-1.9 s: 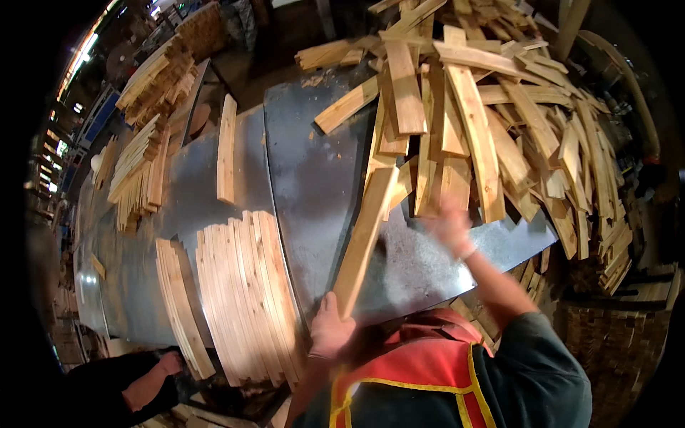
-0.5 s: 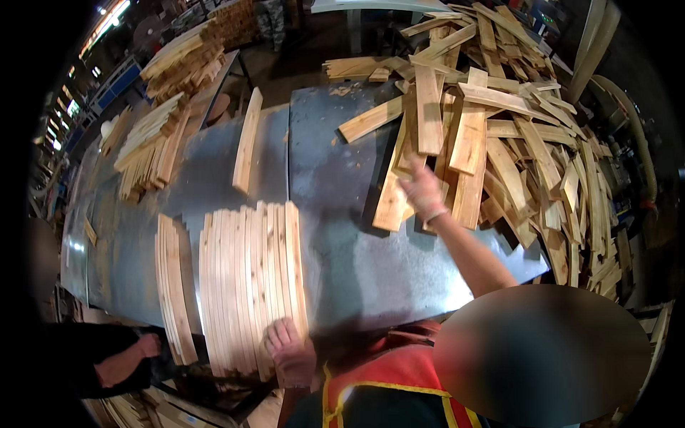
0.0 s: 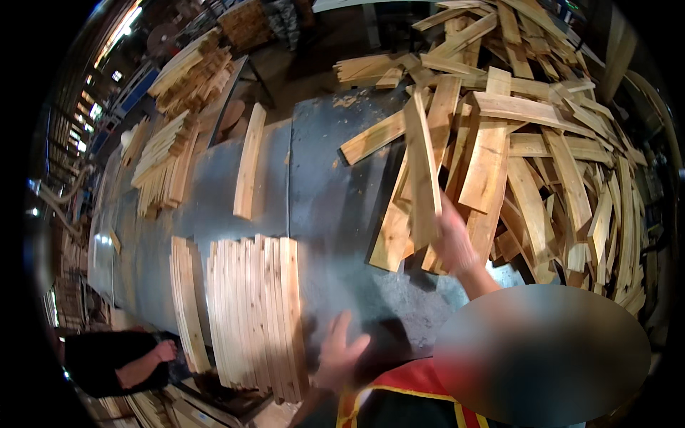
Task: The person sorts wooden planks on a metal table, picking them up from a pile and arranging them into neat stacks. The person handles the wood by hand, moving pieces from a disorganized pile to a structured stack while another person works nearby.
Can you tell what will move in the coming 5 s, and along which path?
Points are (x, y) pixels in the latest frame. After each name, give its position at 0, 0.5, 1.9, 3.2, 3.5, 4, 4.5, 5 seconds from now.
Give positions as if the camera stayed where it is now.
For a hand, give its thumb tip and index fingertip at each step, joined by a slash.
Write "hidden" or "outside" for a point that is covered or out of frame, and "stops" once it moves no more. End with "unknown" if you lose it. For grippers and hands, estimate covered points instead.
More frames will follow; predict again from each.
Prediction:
tan wooden plank: (422, 166) (338, 284) (291, 308) (291, 308) (291, 308) hidden hidden hidden
light wooden plank: (487, 144) (487, 144) (491, 143) (303, 289) (300, 309) (300, 309) (300, 309) hidden
knotty wooden plank: (437, 128) (437, 128) (437, 128) (437, 128) (444, 133) (391, 264) (345, 290) (309, 304)
left hand: (364, 337)/(352, 314) (357, 341)/(351, 335) (398, 328)/(395, 316) (304, 343)/(289, 323) (343, 341)/(323, 315) (388, 322)/(392, 313) (352, 365)/(331, 345) (315, 354)/(296, 334)
right hand: (430, 222)/(424, 189) (364, 314)/(369, 295) (488, 147)/(515, 126) (437, 195)/(454, 172) (414, 182)/(435, 148) (418, 316)/(404, 288) (335, 326)/(344, 308) (427, 222)/(443, 204)

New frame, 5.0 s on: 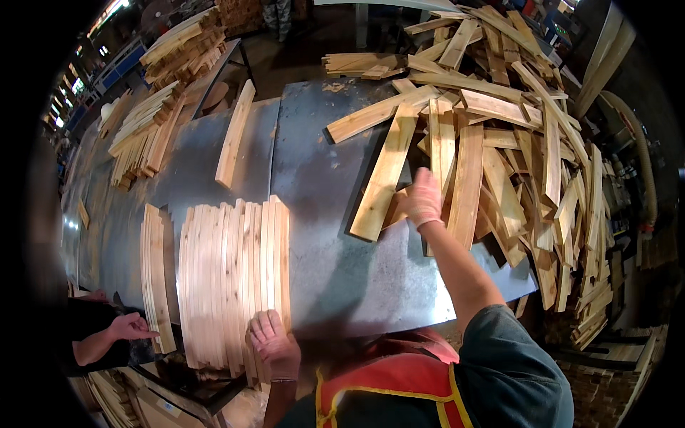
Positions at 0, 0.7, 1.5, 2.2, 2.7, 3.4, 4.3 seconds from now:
yellowish wooden plank: (385, 171) (382, 170) (320, 246) (283, 280) (283, 280) hidden hidden
slim yellowish plank: (441, 171) (485, 43) hidden hidden hidden hidden hidden
brownish wooden plank: (467, 186) (467, 186) (418, 233) (313, 292) (288, 277) (293, 289) hidden
golden wooden plank: (398, 207) (398, 207) (398, 207) (398, 207) (405, 201) (365, 245) (288, 269)
left hand: (288, 334)/(269, 312) (377, 255)/(353, 227) (325, 345)/(330, 320) (320, 350)/(289, 330) (302, 336)/(282, 316) (310, 366)/(280, 349) (314, 338)/(293, 322)
right hand: (398, 200)/(413, 184) (493, 91)/(509, 77) (423, 241)/(429, 214) (315, 309)/(317, 288) (418, 206)/(401, 180) (367, 202)/(366, 204) (285, 189)/(292, 175)

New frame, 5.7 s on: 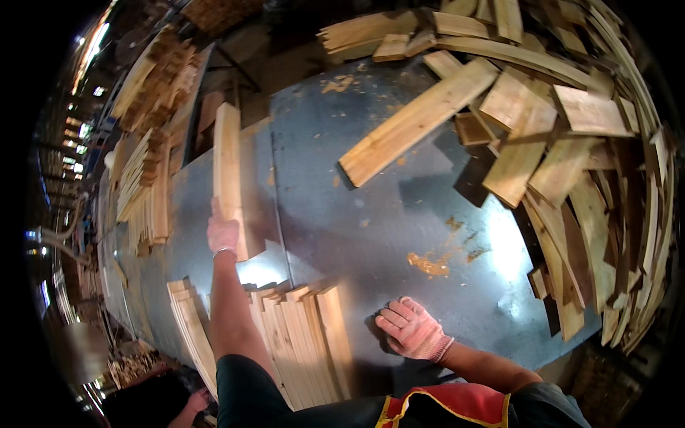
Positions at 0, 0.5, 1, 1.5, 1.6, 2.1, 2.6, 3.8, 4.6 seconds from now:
yellow-faced wooden plank: (521, 150) (510, 145) (403, 318) (388, 355) (361, 361) (371, 357) (363, 352) (366, 350) (344, 355)
wide stack of pale planks: (300, 345) (300, 345) (300, 345) (300, 345) (300, 345) (310, 344) (302, 341) (303, 326) (291, 348)
left hand: (236, 220)/(216, 201) (377, 347)/(359, 315) (413, 386)/(396, 355) outside/(328, 420) outside outside/(362, 419) (310, 365)/(313, 354) (303, 383)/(296, 369) (360, 411)/(336, 398)
right hand: (394, 339)/(382, 319) (499, 183)/(490, 190) (406, 409)/(399, 399) (380, 369)/(380, 355) (363, 385)/(361, 368) (361, 375)/(368, 344) (351, 353)/(357, 324) (375, 375)/(372, 352) (366, 374)/(355, 356)

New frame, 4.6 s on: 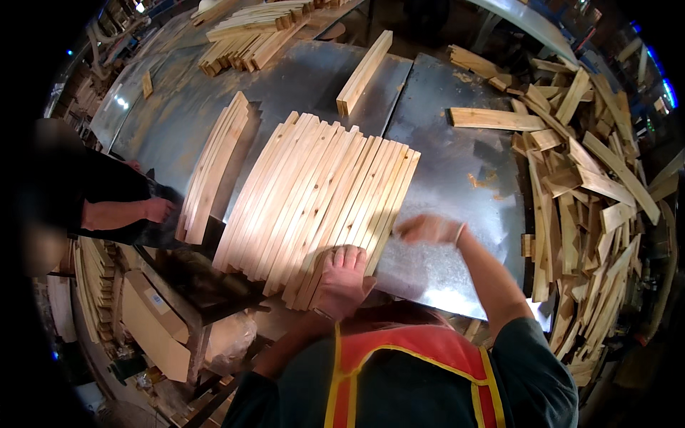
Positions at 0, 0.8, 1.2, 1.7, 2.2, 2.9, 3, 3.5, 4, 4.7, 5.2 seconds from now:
yellow-faced wooden plank: (393, 214) (384, 229) (402, 227) (444, 135) (437, 93) (413, 87) (413, 87) (413, 87) (413, 87) (413, 87) hidden
yellow wooden plank: hidden (330, 202) (315, 225) (427, 129) (429, 88) (404, 83) (404, 83) (404, 83) (404, 83) (404, 83) hidden
long golden plank: (497, 119) (497, 119) (497, 119) (497, 119) (497, 119) (490, 160) (480, 175) (414, 241) (383, 220) (353, 194) hidden
wide stack of pale planks: (316, 209) (311, 212) (302, 210) (306, 205) (306, 205) (306, 205) (306, 205) (306, 205) (306, 205) (287, 195) (258, 181)
narrow bundle of planks: (212, 166) (212, 166) (212, 166) (212, 166) (212, 166) (212, 166) (212, 166) (212, 166) (212, 166) (222, 153) (195, 141)
left hand: (373, 280)/(364, 251) (330, 228)/(312, 227) (308, 302)/(296, 292) (406, 214)/(388, 165) (412, 115)/(413, 83) (447, 167)/(437, 127) (450, 234)/(444, 198) (374, 284)/(368, 256) (360, 281)/(346, 250) (207, 210)/(192, 186) (181, 190)/(175, 176)
right hand: (405, 236)/(395, 224) (366, 253)/(383, 240) (402, 238)/(400, 239) (415, 175)/(413, 165) (470, 150)/(475, 143) (487, 170)/(484, 165) (470, 193)/(467, 184) (408, 242)/(408, 236) (373, 249)/(373, 239) (341, 246)/(340, 246) (280, 217)/(306, 218)

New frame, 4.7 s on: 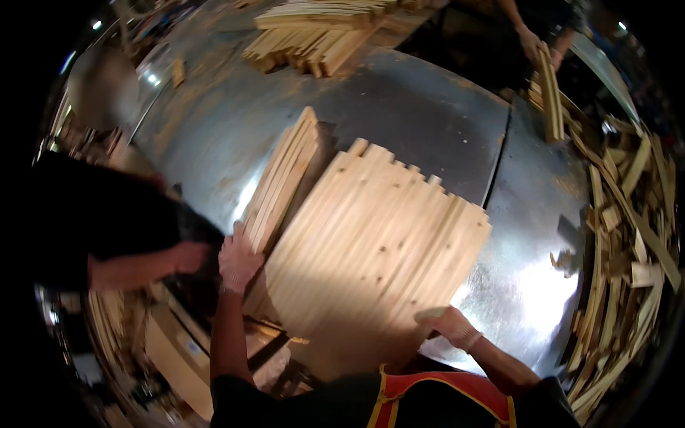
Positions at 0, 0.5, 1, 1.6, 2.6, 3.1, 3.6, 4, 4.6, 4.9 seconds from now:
wide stack of pale planks: (364, 255) (324, 225) (322, 236) stops
narrow bundle of planks: (278, 184) (237, 157) (236, 142) stops
plain tan plank: hidden hidden hidden hidden (607, 276) (518, 217) (506, 212) (493, 197) (402, 258) (396, 268)
plank with dark knots: hidden hidden hidden hidden (606, 340) (517, 352) (510, 336) (514, 311) (514, 311) (506, 302)
left hand: (257, 255)/(238, 223) (220, 217)/(212, 197) (238, 183)/(213, 165) (599, 321)/(604, 290) (553, 331)/(566, 298) (466, 365)/(463, 333) (441, 369)/(441, 337) (445, 359)/(443, 332) (377, 325)/(370, 294) (382, 333)/(382, 298)
right hand: (424, 326)/(419, 320) (355, 282)/(378, 275) (420, 291)/(426, 272) (611, 370)/(610, 364) (551, 329)/(554, 314) (500, 338)/(512, 323) (514, 294)/(532, 268) (515, 228)/(520, 187) (365, 309)/(373, 294) (478, 303)/(513, 282)

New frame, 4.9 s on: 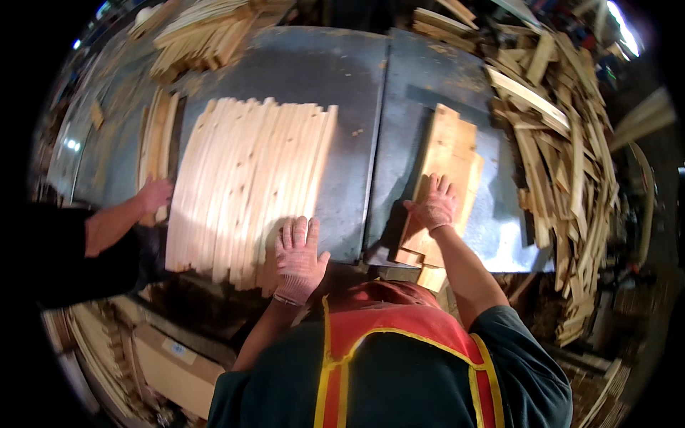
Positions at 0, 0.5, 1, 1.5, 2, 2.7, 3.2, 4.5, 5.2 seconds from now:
plank with dark knots: (428, 182) (416, 161) (398, 182) (318, 189) (318, 198) hidden hidden hidden hidden
golden knotted plank: (454, 190) (455, 196) (449, 195) (333, 186) (332, 198) (332, 198) hidden hidden hidden
orange-brown plank: hidden (433, 188) (433, 188) (433, 188) (433, 191) (361, 183) (335, 189) hidden hidden
rough-ended yellow plank: (460, 219) (460, 219) (460, 219) (460, 219) (460, 219) (406, 206) (337, 195) (333, 204) hidden
pale wooden plank: hidden hidden hidden hidden hidden (540, 104) (540, 104) (393, 171) (324, 210)
tan knotted plank: hidden hidden hidden hidden hidden hidden hidden (520, 158) (495, 185)
left hand: (329, 255)/(314, 219) (379, 226)/(362, 187) (362, 224)/(369, 222) (332, 264)/(313, 230) (385, 257)/(361, 227) (348, 259)/(328, 248) (326, 263)/(306, 236) (376, 242)/(361, 225) (447, 234)/(440, 202)
right hand: (411, 204)/(436, 174) (448, 200)/(472, 183) (449, 202)/(443, 179) (316, 210)/(330, 210) (417, 215)/(430, 193) (396, 202)/(404, 178) (388, 177)/(387, 176) (438, 230)/(435, 212) (501, 221)/(497, 218)

